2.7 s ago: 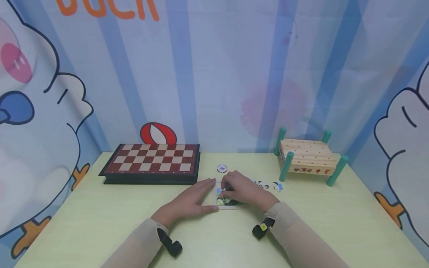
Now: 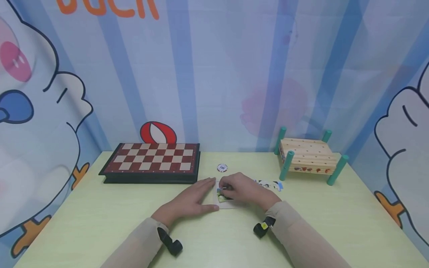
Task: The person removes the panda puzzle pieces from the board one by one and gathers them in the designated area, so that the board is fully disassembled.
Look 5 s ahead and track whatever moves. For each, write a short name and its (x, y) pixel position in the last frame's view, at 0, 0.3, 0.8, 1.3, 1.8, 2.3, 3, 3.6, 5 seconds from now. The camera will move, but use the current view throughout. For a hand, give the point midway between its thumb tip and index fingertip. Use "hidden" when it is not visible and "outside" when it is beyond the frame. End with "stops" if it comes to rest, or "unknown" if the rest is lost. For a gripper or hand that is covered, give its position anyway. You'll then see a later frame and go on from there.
blue, green and black puzzle piece: (221, 191) (220, 188) (223, 184) (233, 182) (252, 182) (256, 193) (255, 195) (255, 195) (256, 198)
right hand: (219, 187) (218, 185) (221, 181) (230, 178) (247, 180) (251, 190) (250, 189) (250, 189) (246, 188)

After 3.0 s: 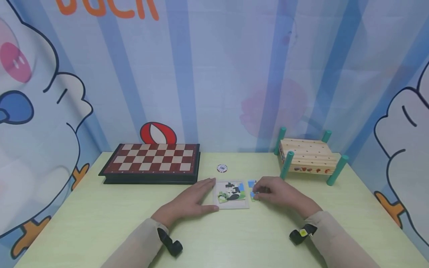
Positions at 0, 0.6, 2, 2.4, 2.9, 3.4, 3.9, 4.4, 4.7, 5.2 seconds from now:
right hand: (250, 190) (250, 190) (246, 188) (234, 184) (227, 182) (227, 183) (225, 181) (226, 183) stops

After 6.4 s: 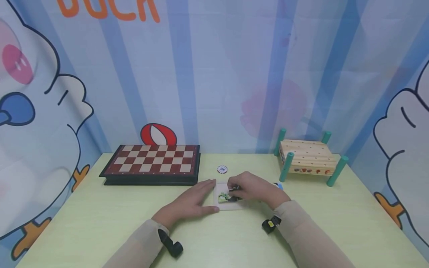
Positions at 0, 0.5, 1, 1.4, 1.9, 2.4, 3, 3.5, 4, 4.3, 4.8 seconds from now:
black and white puzzle piece: (233, 189) (233, 191) (233, 190) (234, 189) (232, 186) (233, 191) (236, 179) (249, 177) (266, 188) (270, 193) (270, 195)
right hand: (228, 190) (228, 191) (228, 189) (227, 189) (227, 183) (229, 189) (228, 181) (241, 175) (260, 183) (266, 188) (265, 189)

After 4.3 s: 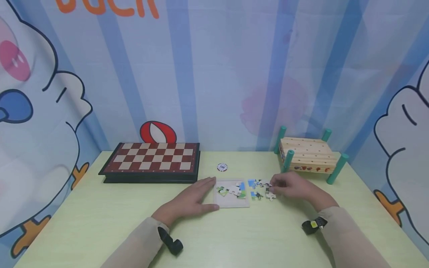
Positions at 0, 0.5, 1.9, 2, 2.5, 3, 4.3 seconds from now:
right hand: (265, 186) (265, 187) (232, 188) (233, 186) (236, 183) stops

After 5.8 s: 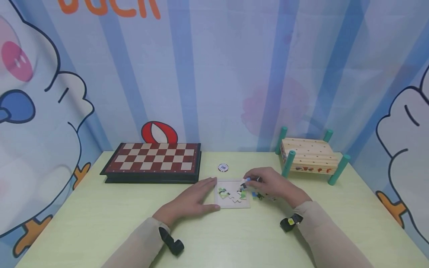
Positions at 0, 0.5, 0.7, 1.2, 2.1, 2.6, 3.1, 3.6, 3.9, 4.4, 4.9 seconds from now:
blue and black puzzle piece: (247, 183) (263, 183) (273, 185) (287, 193) stops
right hand: (242, 177) (258, 178) (267, 180) (280, 188) (279, 190) (280, 190) (279, 190) stops

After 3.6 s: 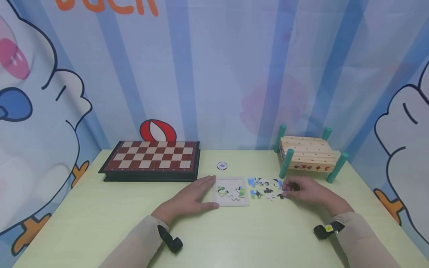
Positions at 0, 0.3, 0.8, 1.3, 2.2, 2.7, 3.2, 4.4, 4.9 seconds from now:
right hand: (277, 188) (277, 188) (277, 187) (277, 185) (239, 184) (221, 186) (221, 187) stops

